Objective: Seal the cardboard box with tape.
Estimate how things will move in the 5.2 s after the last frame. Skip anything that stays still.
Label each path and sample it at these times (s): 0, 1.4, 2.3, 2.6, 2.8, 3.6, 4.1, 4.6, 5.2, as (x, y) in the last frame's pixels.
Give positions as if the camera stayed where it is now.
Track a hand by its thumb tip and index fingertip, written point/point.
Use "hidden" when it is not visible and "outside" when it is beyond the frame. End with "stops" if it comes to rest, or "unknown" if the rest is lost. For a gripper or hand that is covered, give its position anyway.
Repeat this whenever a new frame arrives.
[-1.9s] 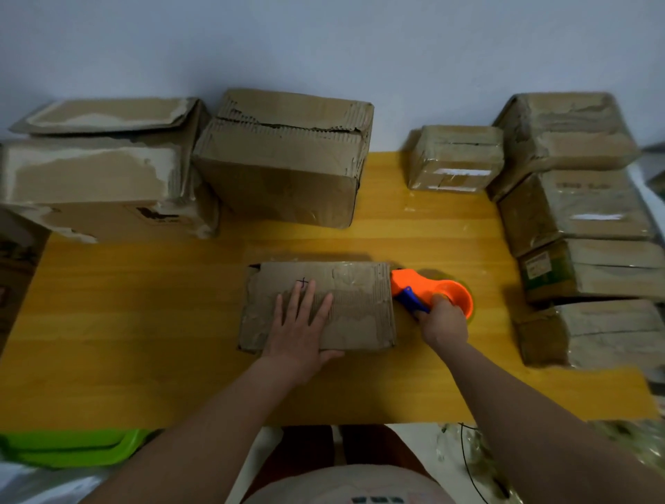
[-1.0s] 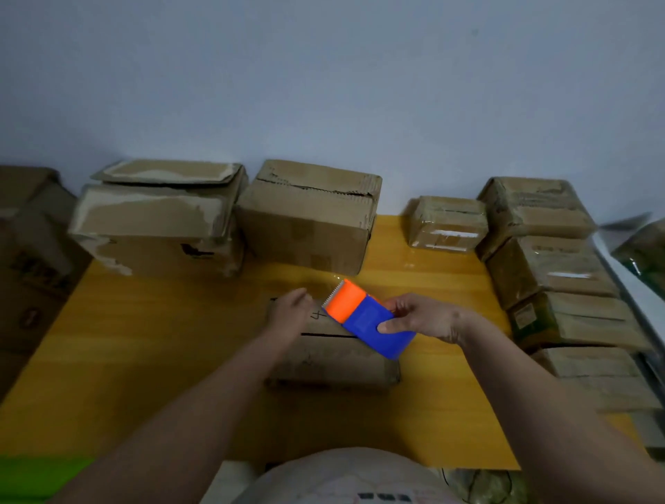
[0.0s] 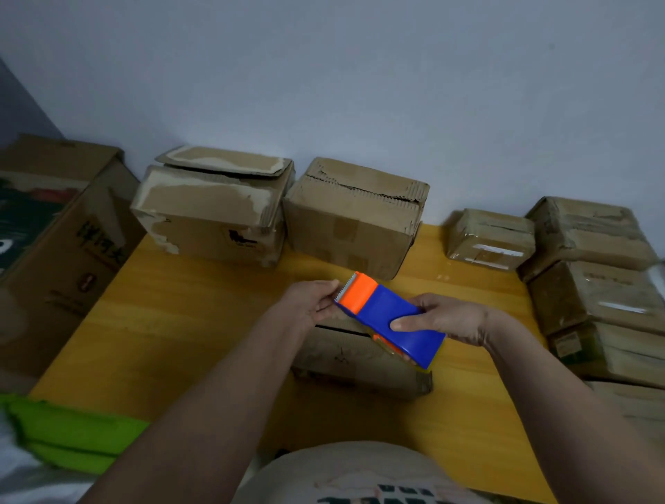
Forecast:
small cardboard box marked 4: (359, 358) (359, 358) (359, 358) (370, 360) (371, 362) (372, 353) (373, 348) (375, 335) (376, 334)
orange and blue tape dispenser: (391, 319) (351, 324) (353, 326) (354, 325) (369, 328) (413, 337) (414, 330) (466, 343) (464, 336)
left hand: (339, 286)/(339, 286) (282, 316)/(286, 321) (289, 322)/(295, 352) (302, 317)/(305, 323) (302, 318)/(306, 326) (336, 386)/(356, 301) (347, 375)/(357, 298) (351, 373)/(354, 297) (351, 373)/(360, 297)
right hand: (389, 328)/(386, 329) (324, 314)/(352, 322) (324, 318)/(352, 321) (328, 320)/(356, 326) (342, 324)/(371, 329) (384, 334)/(408, 329) (383, 314)/(414, 328) (437, 331)/(467, 336) (435, 327)/(464, 330)

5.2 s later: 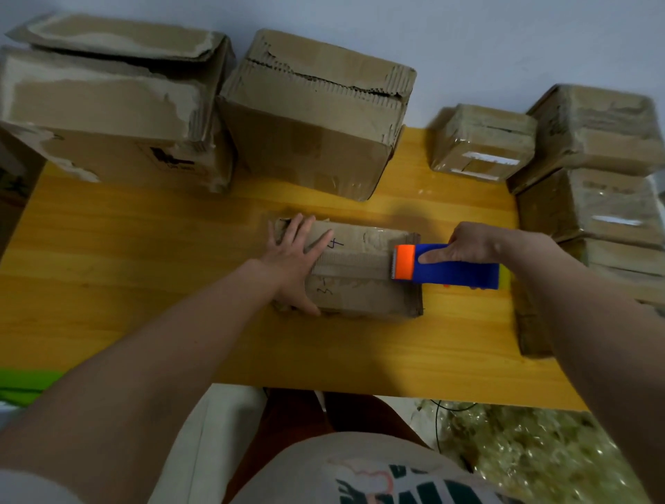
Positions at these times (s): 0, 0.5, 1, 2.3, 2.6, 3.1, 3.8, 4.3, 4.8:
small cardboard box marked 4: (348, 268) (345, 266) (352, 265) (364, 267) (366, 266) (367, 266) (367, 266) (353, 271) (338, 274)
orange and blue tape dispenser: (447, 266) (447, 266) (449, 266) (502, 278) (504, 281) (479, 280) (473, 277) (471, 284) (471, 284)
left hand: (321, 312)/(329, 227) (399, 320)/(387, 231) (401, 313)/(386, 230) (428, 258)/(395, 223) (430, 262)/(395, 219) (430, 261)/(399, 214) (399, 250)/(389, 213) (345, 301)/(331, 255) (323, 286)/(295, 245)
right hand: (415, 258)/(447, 258) (414, 256)/(443, 260) (420, 257)/(444, 263) (472, 271)/(498, 279) (483, 275)/(500, 284) (467, 270)/(481, 273) (465, 289)/(484, 282) (366, 301)/(376, 267) (353, 298)/(373, 263)

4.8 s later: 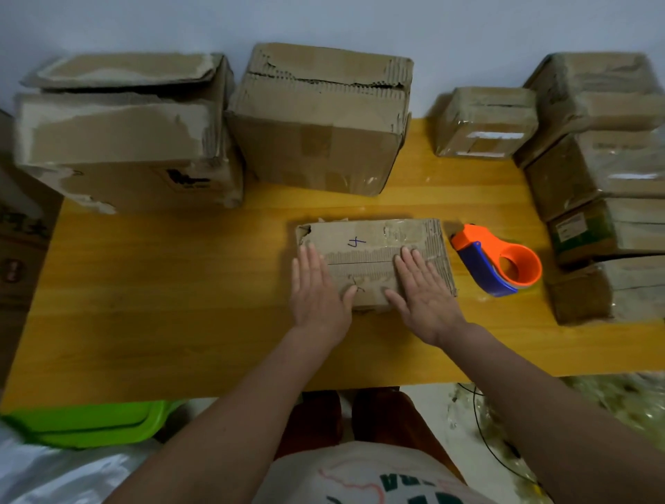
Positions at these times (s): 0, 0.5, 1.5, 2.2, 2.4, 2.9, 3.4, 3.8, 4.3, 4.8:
small cardboard box marked 4: (372, 264) (371, 265) (371, 259) (370, 260) (369, 264) (368, 271) (361, 272) (336, 256) (352, 240) (362, 245)
left hand: (354, 281)/(320, 245) (359, 286)/(322, 249) (349, 250)/(303, 255) (286, 246)/(305, 268) (339, 257)/(285, 258) (288, 253)/(302, 271) (400, 343)/(378, 277) (318, 307)/(346, 255) (382, 297)/(395, 262) (384, 305)/(399, 261)
right hand: (387, 288)/(399, 252) (399, 278)/(420, 247) (376, 242)/(445, 227) (437, 230)/(430, 246) (392, 251)/(448, 240) (443, 260)/(426, 275) (425, 253)/(433, 240) (378, 291)/(396, 299) (455, 276)/(473, 266) (479, 283)/(504, 271)

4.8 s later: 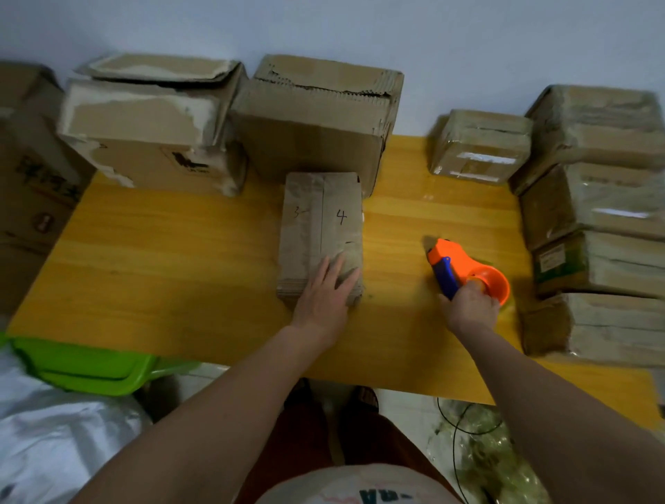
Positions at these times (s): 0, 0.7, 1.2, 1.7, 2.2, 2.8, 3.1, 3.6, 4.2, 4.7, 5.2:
orange and blue tape dispenser: (467, 272) (386, 268) (389, 268) (381, 284) (383, 295) (408, 315) (418, 323) (381, 306) (364, 291) (362, 291) (390, 291)
left hand: (338, 299)/(358, 260) (406, 299)/(389, 291) (409, 301)/(395, 289) (329, 248)/(342, 239) (344, 252)/(349, 251) (334, 267)/(331, 270) (303, 275)/(303, 277) (264, 286)/(270, 293) (264, 283)/(273, 293) (268, 305)/(235, 315) (287, 320)/(288, 273)
right hand: (442, 296)/(471, 290) (395, 302)/(405, 299) (383, 312)/(383, 292) (390, 326)/(385, 306) (393, 340)/(387, 318) (394, 323)/(411, 325) (403, 329)/(421, 327) (348, 305)/(381, 304) (328, 292)/(361, 291) (330, 290)/(355, 285) (359, 292)/(392, 292)

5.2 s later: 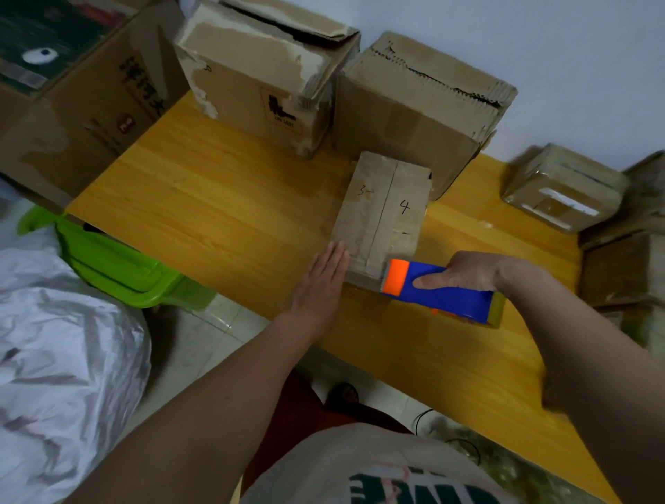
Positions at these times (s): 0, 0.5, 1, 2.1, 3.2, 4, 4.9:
small cardboard box marked 4: (380, 218) (380, 220) (380, 224) (349, 222) (324, 243) (324, 241) (313, 247)
orange and blue tape dispenser: (442, 292) (454, 298) (489, 316) (475, 300) (476, 309) stops
left hand: (325, 287)/(343, 242) (361, 310)/(392, 262) (354, 310)/(393, 264) (375, 305)/(396, 255) (369, 299)/(365, 243) (354, 290)/(369, 226) (368, 292)/(361, 225)
right hand: (412, 282)/(439, 295) (426, 291)/(453, 301) (463, 309)/(495, 324) (467, 311)/(489, 298) (392, 229)/(392, 221) (388, 230)/(408, 220) (383, 248)/(401, 243)

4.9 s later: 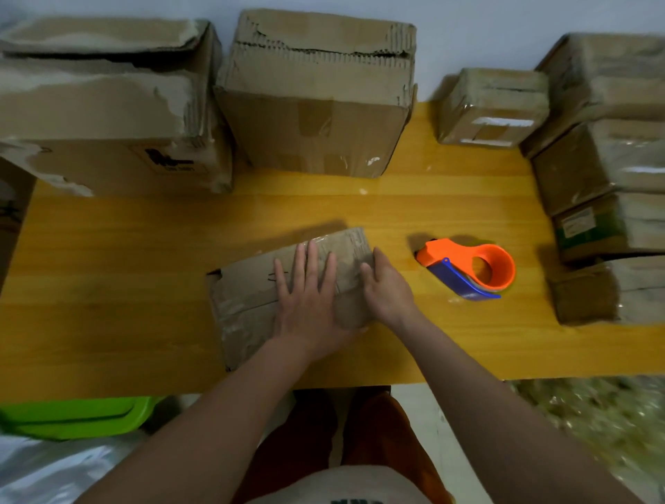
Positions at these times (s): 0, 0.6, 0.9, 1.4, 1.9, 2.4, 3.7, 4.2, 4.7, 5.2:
small cardboard box marked 4: (291, 296) (294, 296) (295, 294) (305, 276) (363, 272) (383, 248) (395, 246) stops
orange and blue tape dispenser: (467, 267) (467, 267) (467, 267) (467, 267) (467, 267) (462, 261) (467, 325) (475, 326) (477, 325) (501, 333)
left hand: (372, 319)/(328, 249) (375, 317)/(325, 250) (366, 319)/(324, 248) (328, 322)/(284, 245) (382, 357)/(357, 274) (414, 334)/(403, 276) (408, 276)/(412, 284) (392, 284)/(393, 288) (394, 284)/(393, 288) (353, 301)/(354, 305)
right hand: (362, 263)/(375, 245) (377, 262)/(366, 270) (384, 256)/(371, 273) (375, 245)/(369, 244) (405, 253)/(397, 247) (463, 283)/(474, 272) (483, 351)/(475, 346) (494, 352)/(473, 341) (487, 357)/(476, 334) (508, 357)/(500, 344)

